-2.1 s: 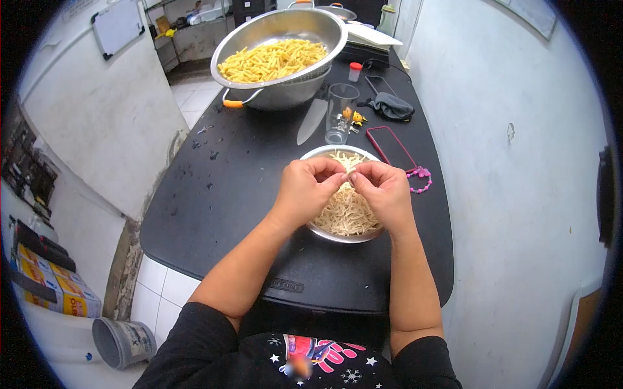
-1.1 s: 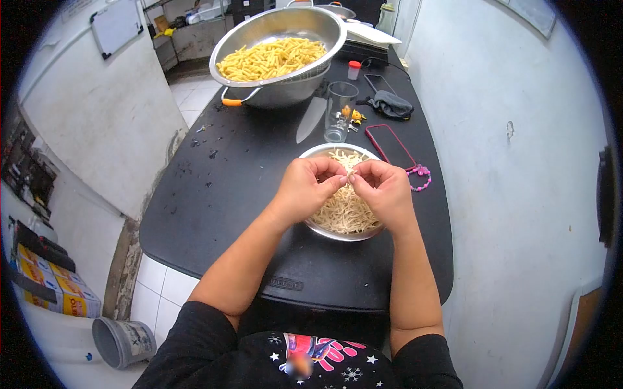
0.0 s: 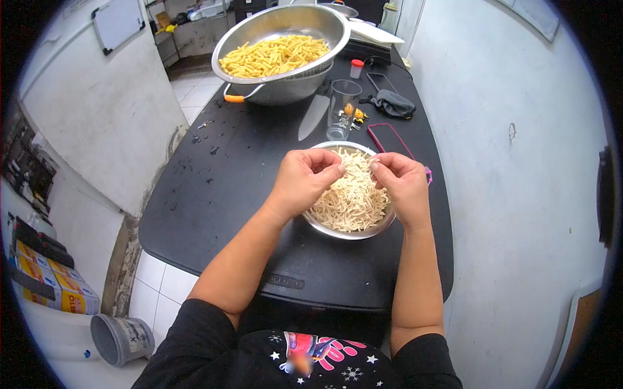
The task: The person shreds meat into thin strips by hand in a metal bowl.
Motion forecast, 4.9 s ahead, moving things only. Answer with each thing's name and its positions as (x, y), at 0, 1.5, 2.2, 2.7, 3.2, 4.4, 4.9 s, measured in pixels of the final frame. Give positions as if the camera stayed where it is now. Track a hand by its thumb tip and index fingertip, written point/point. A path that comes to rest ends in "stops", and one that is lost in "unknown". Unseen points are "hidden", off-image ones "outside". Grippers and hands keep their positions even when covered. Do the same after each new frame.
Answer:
left hand: (344, 169)/(342, 167) (328, 160)/(337, 157) (352, 170)/(349, 166) (354, 169)/(352, 168) (352, 169)/(352, 171) (349, 164)/(348, 165) (356, 174)/(353, 172)
right hand: (372, 165)/(369, 163) (373, 177)/(367, 172) (356, 174)/(355, 172) (360, 175)/(358, 171) (364, 174)/(362, 171) (364, 175)/(365, 173) (359, 176)/(360, 177)

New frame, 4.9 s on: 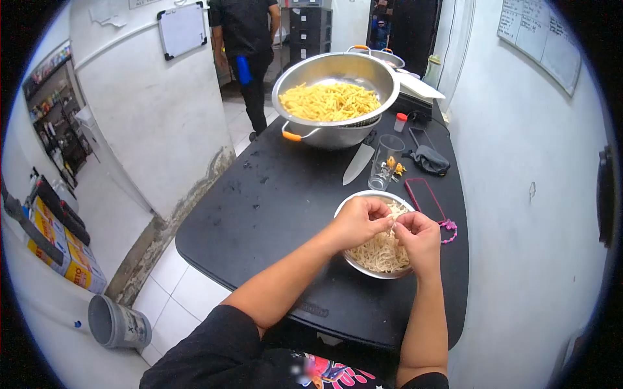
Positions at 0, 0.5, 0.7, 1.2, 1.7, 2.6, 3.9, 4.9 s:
right hand: (395, 223)/(395, 225) (395, 226)/(394, 224) (396, 224)/(396, 220) (407, 219)/(408, 221) (400, 222)/(401, 220) (395, 225)/(396, 224) (393, 224)/(392, 222) (398, 225)/(398, 223)

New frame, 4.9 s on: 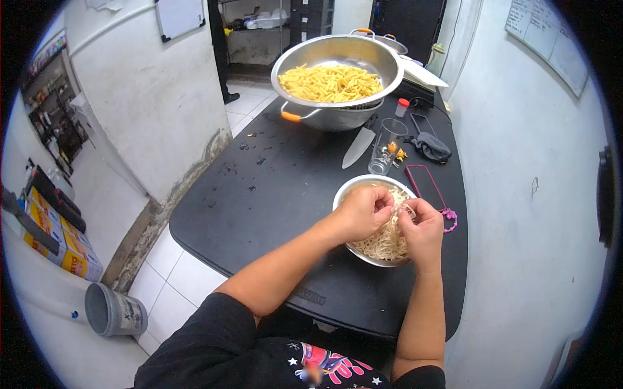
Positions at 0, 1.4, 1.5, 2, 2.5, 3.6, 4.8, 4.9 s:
left hand: (392, 212)/(389, 210) (385, 216)/(386, 208) (391, 217)/(390, 208) (388, 211)/(388, 209) (379, 222)/(384, 214) (393, 212)/(389, 211) stops
right hand: (401, 211)/(400, 210) (404, 213)/(399, 206) (404, 214)/(399, 200) (403, 210)/(405, 194) (411, 223)/(406, 215) (400, 218)/(398, 217) (400, 216)/(400, 213) (399, 215)/(400, 213)

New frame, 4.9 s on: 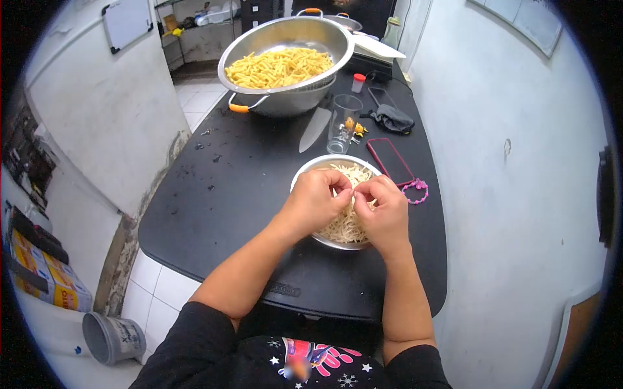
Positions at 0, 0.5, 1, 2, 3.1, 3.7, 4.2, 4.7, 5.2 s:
left hand: (352, 192)/(346, 191) (350, 191)/(348, 190) (335, 186)/(336, 185) (349, 178)/(347, 170) (344, 206)/(353, 193) (353, 195)/(351, 189) (341, 202)/(338, 192) (356, 189)/(350, 188) (354, 180)/(349, 183)
right hand: (359, 194)/(361, 191) (356, 198)/(357, 194) (380, 188)/(380, 186) (370, 202)/(364, 200) (373, 215)/(371, 203) (371, 193)/(368, 184) (379, 199)/(372, 191) (366, 191)/(365, 188) (365, 187)/(363, 186)

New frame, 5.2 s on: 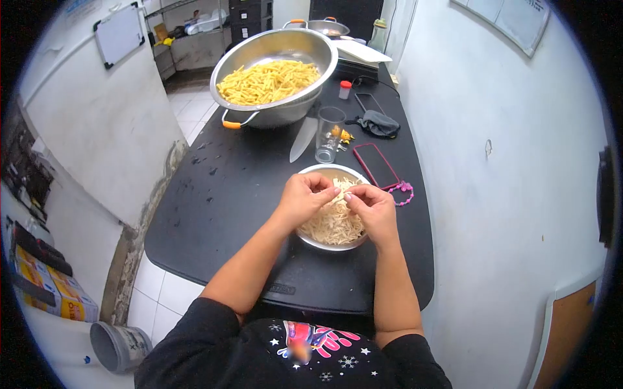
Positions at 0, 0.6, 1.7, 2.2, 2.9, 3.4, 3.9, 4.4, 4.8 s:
pale shredded meat: (342, 194) (343, 196) (346, 199) (344, 199) (343, 198) (341, 198) (339, 199) (348, 209) (342, 201)
left hand: (337, 189)/(333, 192) (340, 199)/(338, 196) (340, 200)/(338, 201) (334, 199)/(333, 198) (341, 198)/(339, 197) (339, 199)/(337, 196) (333, 196)/(333, 193) (303, 179)/(304, 174) (333, 204)/(331, 194)
right hand: (346, 195)/(346, 195) (347, 196)/(346, 193) (353, 195)/(352, 194) (351, 197)/(352, 195) (351, 197)/(351, 193) (346, 199)/(346, 194) (347, 201)/(343, 196) (355, 214)/(353, 206) (349, 203)/(349, 198)

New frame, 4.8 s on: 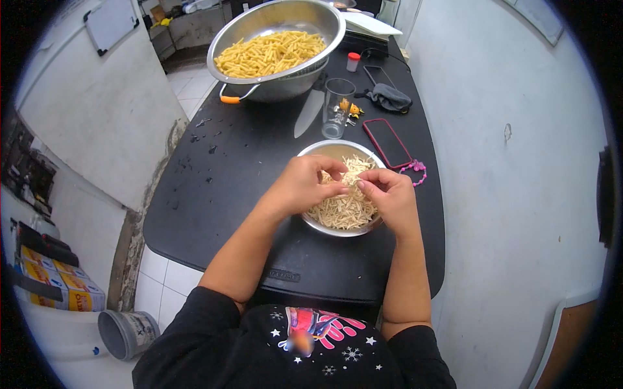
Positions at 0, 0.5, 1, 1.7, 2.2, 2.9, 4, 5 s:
pale shredded meat: (352, 182) (349, 178) (353, 176) (342, 169) (343, 168) (343, 163) (347, 176) (352, 174)
left hand: (342, 186)/(340, 174) (347, 174)/(346, 176) (338, 172)/(331, 174) (338, 174)/(335, 167) (335, 164)/(332, 159) (344, 165)/(341, 166) (337, 176)/(331, 172) (346, 183)/(340, 171)
right hand: (360, 185)/(359, 179) (354, 180)/(352, 174) (370, 178)/(366, 171) (352, 165)/(350, 159) (355, 162)/(357, 157) (348, 163)/(347, 157) (361, 185)/(361, 174) (363, 167)/(357, 159)

